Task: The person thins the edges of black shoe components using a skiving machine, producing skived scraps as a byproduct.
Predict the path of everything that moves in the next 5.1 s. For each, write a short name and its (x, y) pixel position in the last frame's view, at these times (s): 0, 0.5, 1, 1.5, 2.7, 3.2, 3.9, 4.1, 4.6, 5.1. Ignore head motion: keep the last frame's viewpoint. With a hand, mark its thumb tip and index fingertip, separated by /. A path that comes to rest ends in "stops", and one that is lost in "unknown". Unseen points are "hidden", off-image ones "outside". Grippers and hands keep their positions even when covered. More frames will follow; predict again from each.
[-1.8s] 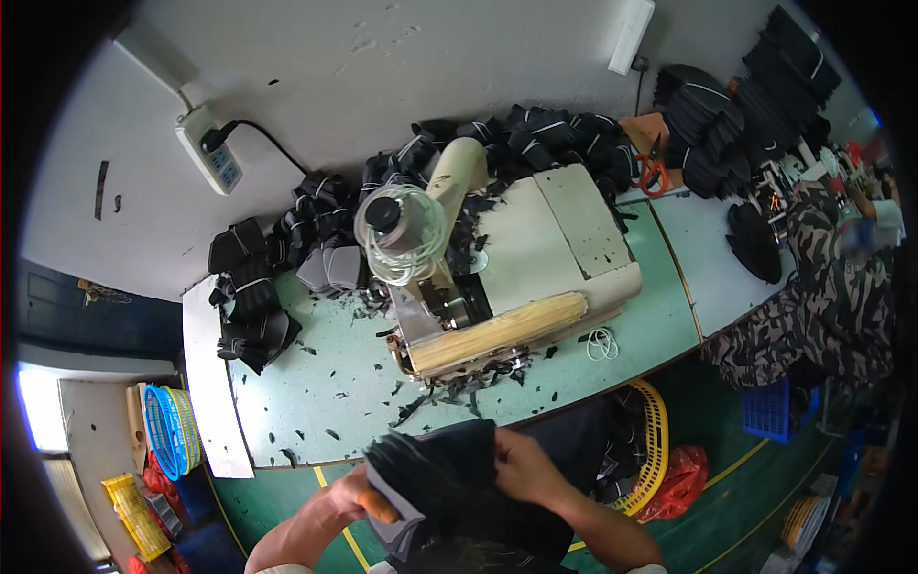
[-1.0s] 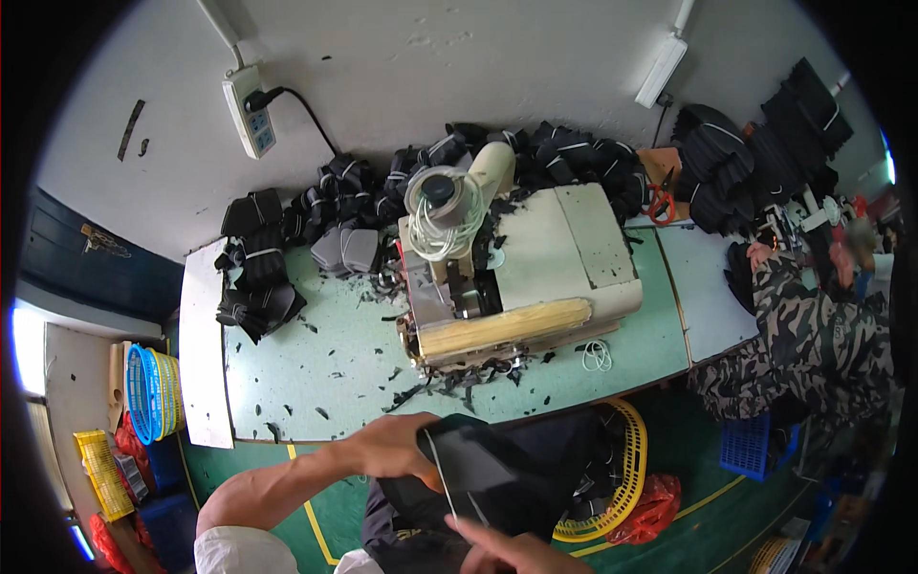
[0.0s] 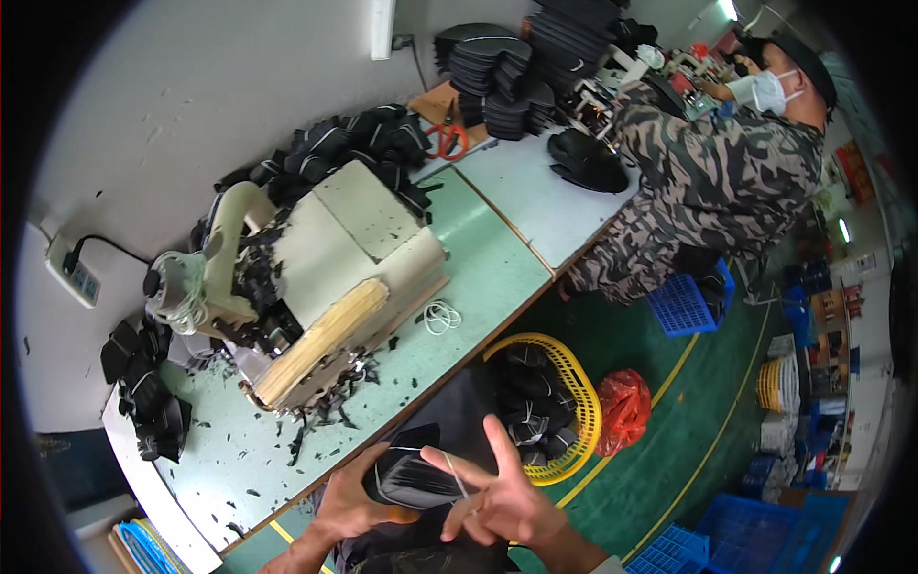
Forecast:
stack of black shoe pieces: (416, 474) (503, 447) hidden hidden hidden hidden hidden hidden hidden hidden
white elastic band: (452, 471) (492, 459) hidden hidden hidden hidden hidden hidden hidden hidden
stack of gray-backed black shoe pieces: (191, 349) (191, 349) (191, 349) (191, 349) (282, 500) (290, 511) (241, 467) (251, 456) (246, 474) (245, 479)
white elastic band: (164, 352) (164, 352) (164, 352) (164, 352) (274, 503) (285, 516) (419, 331) (415, 346) stops
left hand: (409, 514)/(387, 455) (501, 491)/(470, 426) (298, 456)/(293, 441) (166, 389)/(156, 384) (280, 509)/(279, 477) (301, 525)/(288, 478) (262, 483)/(219, 469) (275, 474)/(234, 461) (270, 482)/(249, 475) (276, 484)/(256, 481)
right hand: (508, 533)/(484, 416) (507, 461)/(507, 432) (561, 410)/(555, 407) (507, 427)/(513, 401) (310, 488)/(304, 484) (329, 512)/(350, 516) (420, 350)/(421, 333) (328, 459)/(328, 451) (259, 474)/(263, 460) (254, 471)/(262, 465)

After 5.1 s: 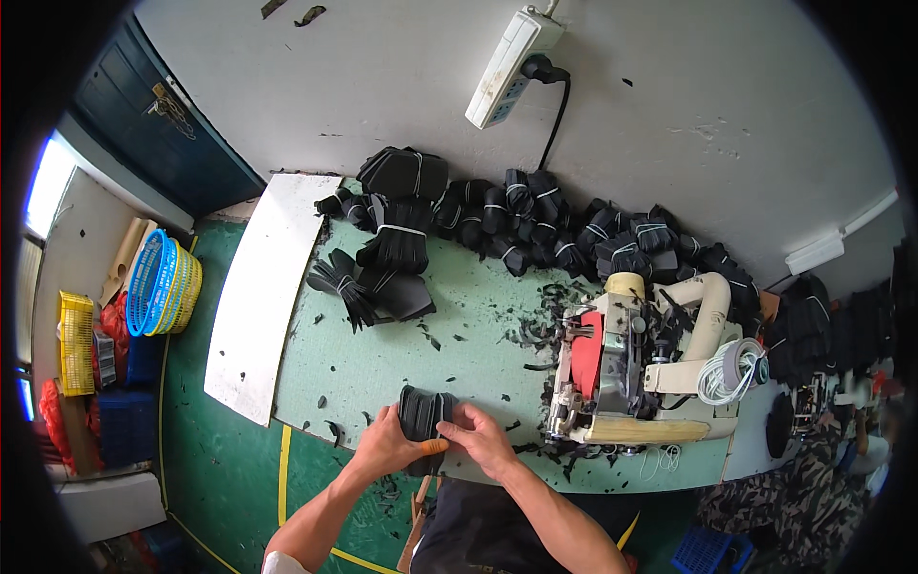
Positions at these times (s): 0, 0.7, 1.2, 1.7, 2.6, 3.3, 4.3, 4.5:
stack of gray-backed black shoe pieces: (425, 422) (404, 425) (411, 427) (381, 429) (352, 444) (418, 440) (414, 435) (403, 437)
small pile of black shoe pieces: hidden hidden hidden hidden (383, 387) (401, 369) stops
left hand: (445, 449)/(402, 412) (413, 437)/(387, 423) (428, 447)/(399, 420) (390, 437)/(376, 427) (361, 445)/(337, 421) (433, 458)/(408, 435) (427, 455)/(405, 434) (398, 441)/(391, 429)
right hand: (438, 423)/(441, 418) (438, 414)/(467, 385) (411, 425)/(432, 418) (399, 418)/(424, 401) (373, 399)/(401, 375) (429, 435)/(432, 435) (413, 438)/(434, 425) (405, 431)/(420, 421)

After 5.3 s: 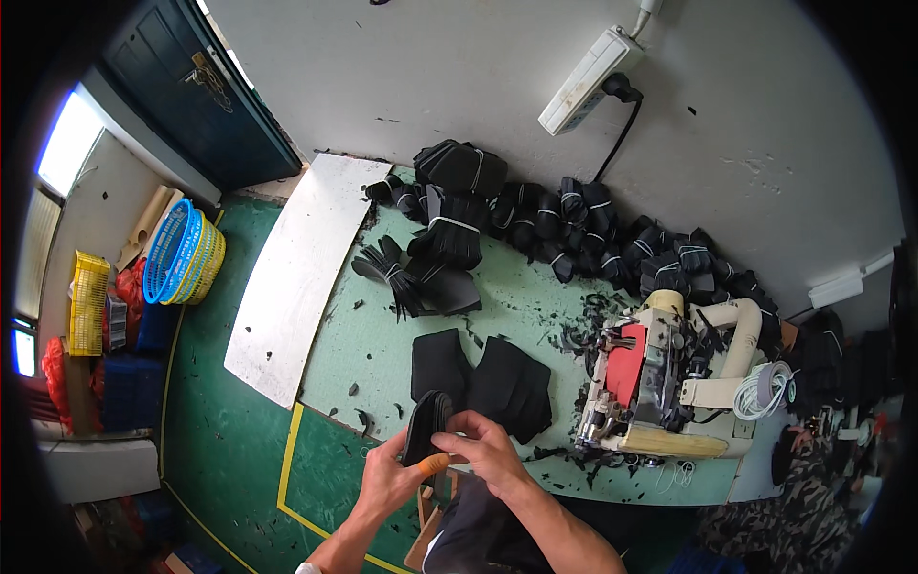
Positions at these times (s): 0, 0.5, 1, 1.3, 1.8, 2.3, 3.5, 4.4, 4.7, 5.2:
stack of gray-backed black shoe pieces: (429, 426) (441, 431) (454, 432) (405, 418) (439, 425) (417, 435) (415, 369) (456, 467) (558, 471) (605, 468)
small pile of black shoe pieces: (439, 364) (439, 364) (439, 364) (439, 364) (439, 364) (439, 364) (425, 351) hidden hidden hidden
thin stack of black shoe pieces: hidden hidden hidden (495, 416) (572, 348) stops
left hand: (449, 457)/(429, 429) (459, 464)/(429, 416) (458, 465)/(439, 417) (398, 430)/(406, 417) (446, 448)/(439, 435) (393, 433)/(404, 435) (409, 384)/(382, 367) (451, 438)/(468, 385) (574, 463)/(577, 410) (631, 434)/(631, 419)
right hand: (437, 435)/(442, 431) (450, 438)/(448, 429) (462, 439)/(461, 428) (514, 412)/(519, 398) (433, 431)/(454, 410) (419, 415)/(437, 404) (426, 378)/(453, 347) (474, 468)/(455, 436) (569, 469)/(550, 444) (605, 489)/(599, 460)

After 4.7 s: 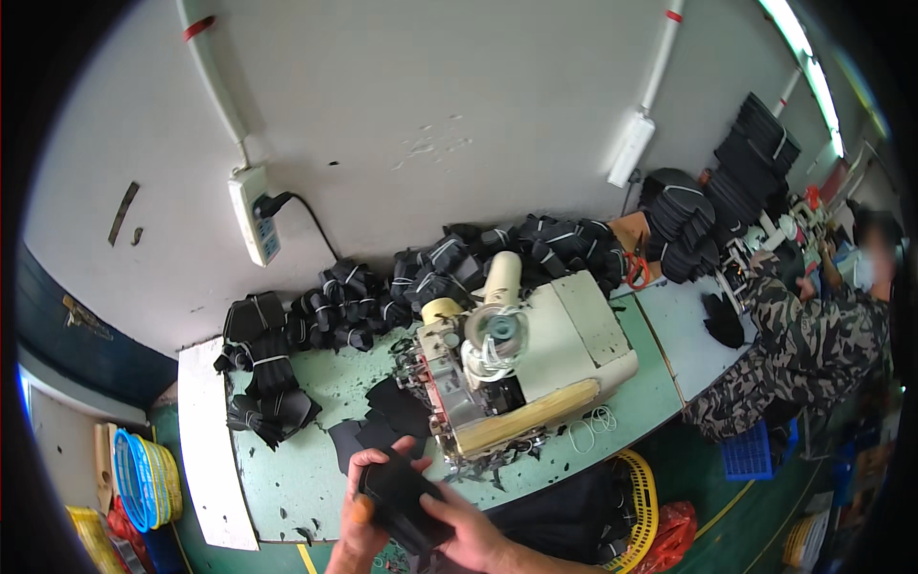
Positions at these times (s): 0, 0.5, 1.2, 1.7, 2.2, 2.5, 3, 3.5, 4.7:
stack of gray-backed black shoe pieces: (404, 501) (460, 478) (474, 451) (472, 455) (484, 447) (487, 447) (488, 449) (492, 448) (500, 445)
left hand: (371, 493)/(378, 450) (445, 443)/(457, 426) (465, 421)/(463, 415) (458, 423)/(448, 416) (460, 420)/(456, 413) (460, 420)/(453, 411) (464, 416)/(456, 414) (462, 420)/(449, 416) (457, 421)/(450, 413)
right hand: (426, 494)/(410, 482) (475, 494)/(469, 471) (502, 458)/(496, 442) (499, 463)/(496, 446) (507, 459)/(507, 440) (510, 459)/(511, 439) (511, 463)/(515, 442) (514, 461)/(516, 442) (519, 465)/(521, 439)

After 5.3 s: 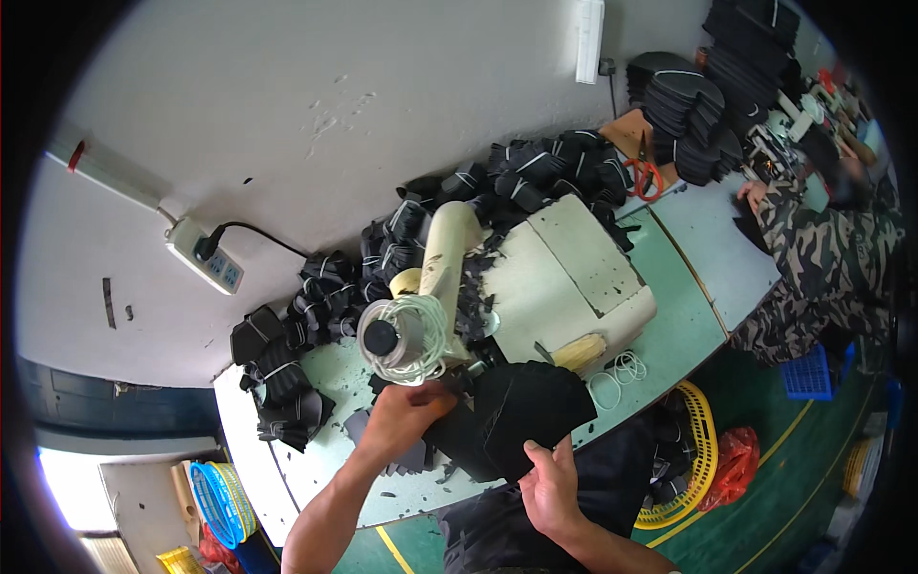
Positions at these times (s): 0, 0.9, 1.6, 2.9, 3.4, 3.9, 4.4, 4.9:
stack of gray-backed black shoe pieces: (511, 420) (478, 505) (478, 473) (491, 425) (493, 422) (492, 418) (495, 414) (506, 411)
left hand: (453, 405)/(447, 398) (481, 527)/(467, 471) (459, 462)/(455, 450) (465, 402)/(455, 398) (463, 409)/(459, 396) (456, 410)/(454, 396) (464, 401)/(456, 389) (465, 405)/(461, 394)
right hand: (528, 445)/(539, 409) (513, 508)/(533, 447) (511, 485)/(511, 460) (527, 428)/(540, 401) (534, 431)/(553, 402) (536, 432)/(553, 404) (542, 425)/(561, 397) (550, 426)/(566, 400)

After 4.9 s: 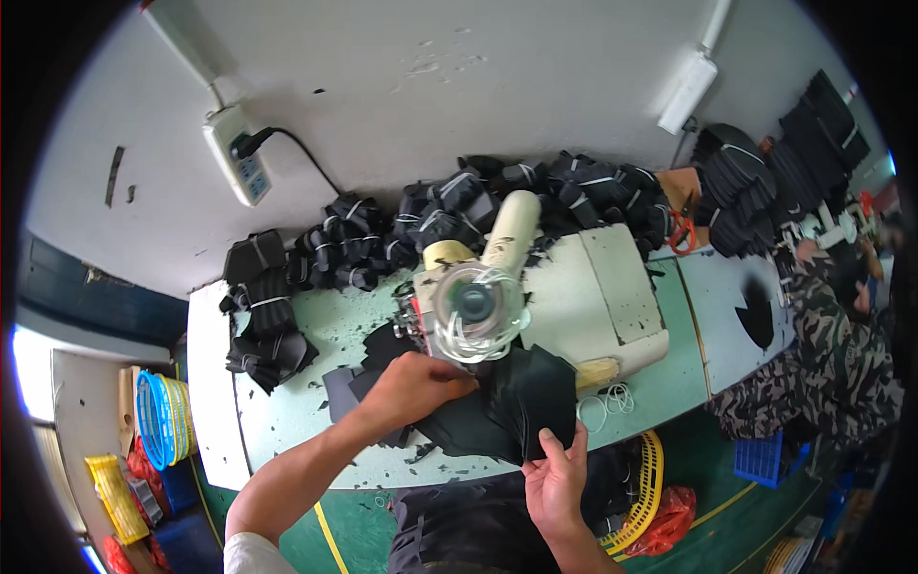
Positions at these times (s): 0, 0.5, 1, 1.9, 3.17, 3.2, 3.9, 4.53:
stack of gray-backed black shoe pieces: (502, 408) (502, 406) (503, 405) (526, 402) (466, 547) (466, 536) (438, 421) (435, 420)
left hand: (464, 392)/(459, 379) (454, 393)/(450, 381) (460, 387)/(451, 378) (463, 387)/(453, 385) (451, 557)/(457, 518) (453, 541)/(464, 499) (454, 390)/(442, 387) (461, 387)/(443, 383)
right hand: (542, 433)/(559, 411) (539, 433)/(554, 413) (542, 430)/(559, 412) (550, 439)/(574, 406) (477, 553)/(474, 516) (481, 537)/(481, 506) (543, 390)/(539, 362) (558, 395)/(546, 384)

